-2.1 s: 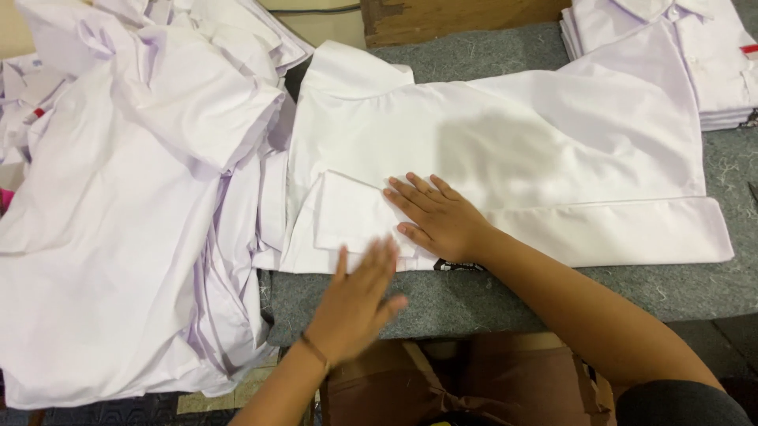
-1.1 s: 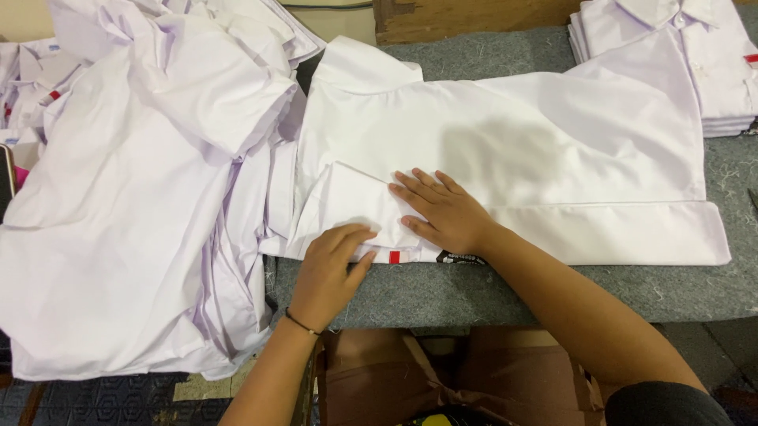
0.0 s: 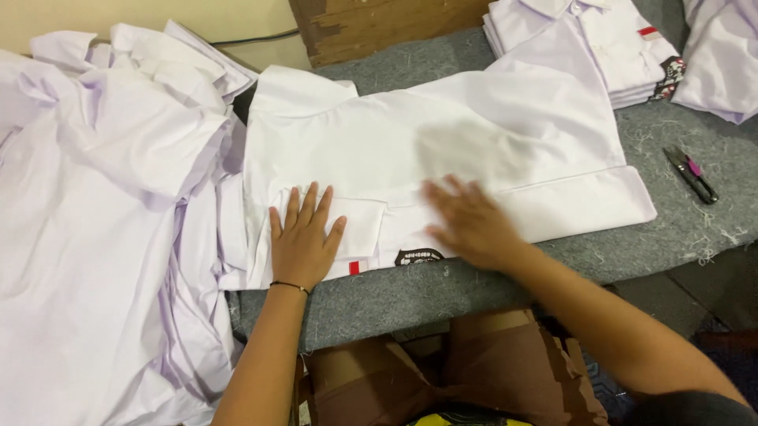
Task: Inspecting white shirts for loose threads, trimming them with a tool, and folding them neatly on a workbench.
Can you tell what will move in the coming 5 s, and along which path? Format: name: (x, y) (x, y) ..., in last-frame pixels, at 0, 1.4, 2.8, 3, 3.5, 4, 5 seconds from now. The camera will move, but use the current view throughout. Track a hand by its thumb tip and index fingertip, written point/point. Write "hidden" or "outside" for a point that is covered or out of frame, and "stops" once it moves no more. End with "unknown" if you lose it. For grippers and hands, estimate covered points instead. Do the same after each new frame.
white short-sleeved shirt: (441, 175) (454, 178) (439, 199) stops
left hand: (344, 219)/(330, 191) (263, 305)/(262, 324) (267, 257)/(256, 260) (273, 260)/(263, 263) (279, 259)/(263, 259) (370, 255)/(357, 228) (389, 260)/(379, 223)
right hand: (431, 229)/(421, 204) (635, 194)/(668, 221) (649, 187)/(656, 179) (632, 193)/(641, 181) (635, 195)/(650, 176) (433, 281)/(423, 238) (436, 268)/(425, 232)

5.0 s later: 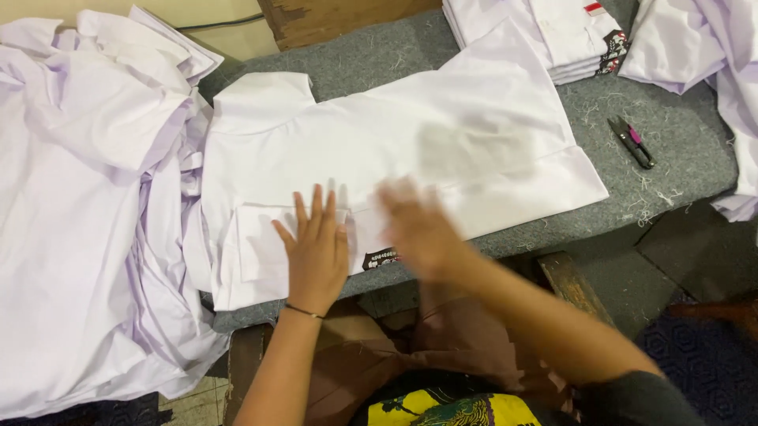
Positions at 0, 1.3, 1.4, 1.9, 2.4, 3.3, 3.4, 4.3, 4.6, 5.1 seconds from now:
white short-sleeved shirt: (397, 169) (403, 168) (402, 167) (405, 173) (406, 173) (404, 185) (404, 185) (406, 204) (406, 202) (404, 208)
left hand: (339, 223)/(332, 191) (309, 226)/(296, 200) (300, 233)/(285, 205) (286, 246)/(262, 208) (235, 186)/(220, 159) (226, 127)/(226, 141) (217, 128)/(218, 138) (235, 208)/(218, 224) (196, 168)/(208, 184) (272, 168)/(259, 159)
right hand: (390, 234)/(379, 201) (367, 254)/(357, 215) (376, 252)/(366, 216) (490, 203)/(481, 162) (534, 102)/(527, 87) (512, 38)/(509, 39) (517, 36)/(511, 35) (556, 136)/(545, 131) (574, 73)/(565, 98) (542, 87)/(543, 101)

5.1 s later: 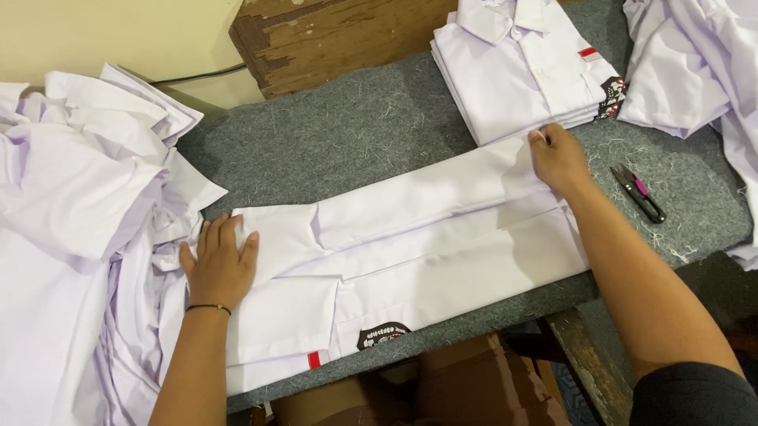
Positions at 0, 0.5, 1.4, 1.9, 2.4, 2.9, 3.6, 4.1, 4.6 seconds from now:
right hand: (536, 135)/(537, 147) (549, 122)/(552, 133) (365, 208)/(360, 187) (402, 206)/(411, 175) (526, 162)/(540, 137) (439, 213)/(436, 176) (533, 145)/(542, 143) (541, 135)/(566, 123) (559, 131)/(547, 124)

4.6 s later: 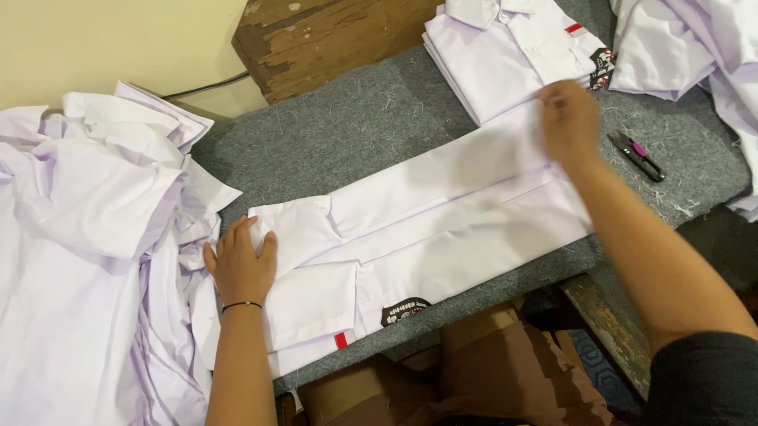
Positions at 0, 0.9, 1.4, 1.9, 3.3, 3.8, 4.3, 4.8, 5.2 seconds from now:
white short-sleeved shirt: (407, 235) (408, 237) (411, 239) (413, 228) (392, 242) (399, 234) (399, 239) (404, 236) (392, 241)
left hand: (269, 237)/(255, 222) (270, 234)/(256, 221) (268, 235)/(255, 220) (241, 240)/(223, 215) (284, 292)/(271, 260) (318, 280)/(295, 252) (400, 307)/(363, 258) (339, 265)/(315, 238) (387, 363)/(409, 316)
right hand: (554, 104)/(541, 98) (540, 135)/(546, 112) (499, 151)/(507, 122) (317, 215)/(320, 178) (359, 317)/(358, 317) (312, 244)/(297, 236) (314, 216)/(306, 232) (314, 225)/(309, 233) (315, 228)/(311, 234)

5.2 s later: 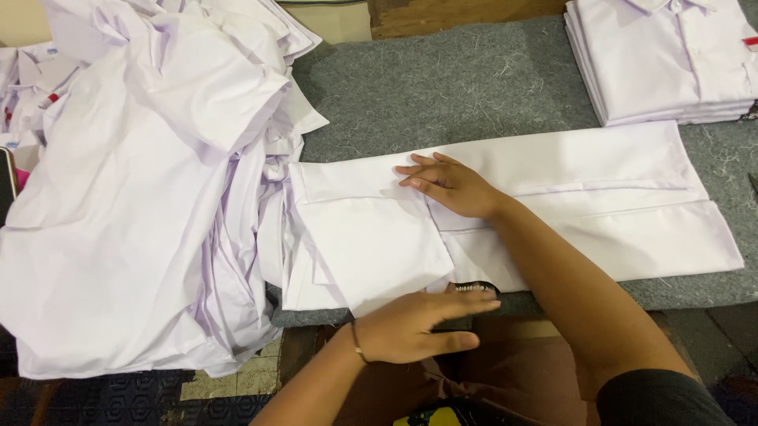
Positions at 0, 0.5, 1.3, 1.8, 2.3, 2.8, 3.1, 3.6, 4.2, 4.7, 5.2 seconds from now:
left hand: (480, 338)/(498, 299) (395, 249)/(373, 208) (309, 181)/(286, 156) (354, 219)/(345, 187) (363, 241)/(354, 208) (366, 233)/(350, 205) (390, 226)/(377, 198) stops
right hand: (409, 180)/(398, 186) (404, 195)/(398, 188) (410, 194)/(400, 188) (409, 196)/(399, 188) (362, 254)/(357, 217) (445, 260)/(450, 215) (394, 223)/(401, 189) (615, 188)/(629, 149) (468, 198)/(473, 162) (569, 176)/(578, 145) (626, 155)/(675, 113)

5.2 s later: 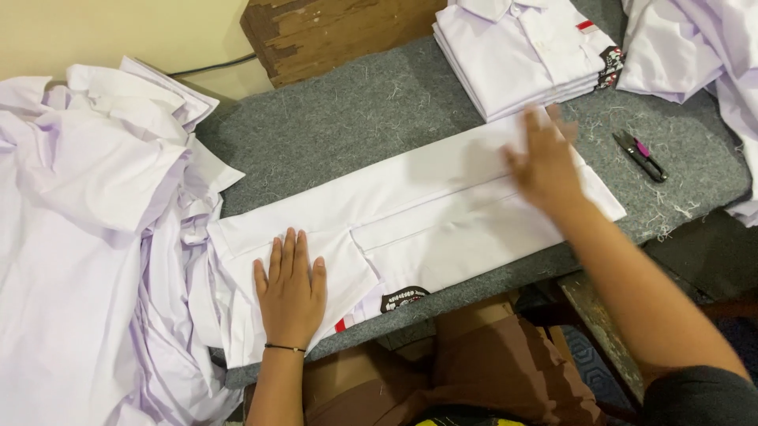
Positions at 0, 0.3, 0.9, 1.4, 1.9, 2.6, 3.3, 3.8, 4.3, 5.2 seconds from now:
left hand: (319, 260)/(302, 235) (318, 260)/(300, 234) (263, 341)/(281, 303) (260, 315)/(270, 305) (256, 299)/(241, 290) (285, 277)/(281, 249) (262, 281)/(234, 249) (233, 281)/(215, 254) (249, 282)/(254, 266) (291, 250)/(277, 229)
right hand: (500, 144)/(527, 101) (426, 218)/(423, 183) (362, 264)/(341, 265) (364, 262)/(352, 261) (350, 238)/(358, 244) (299, 276)/(288, 255) (302, 270)/(298, 230) (311, 210)/(309, 209) (311, 217)/(313, 214) (298, 277)/(300, 232)

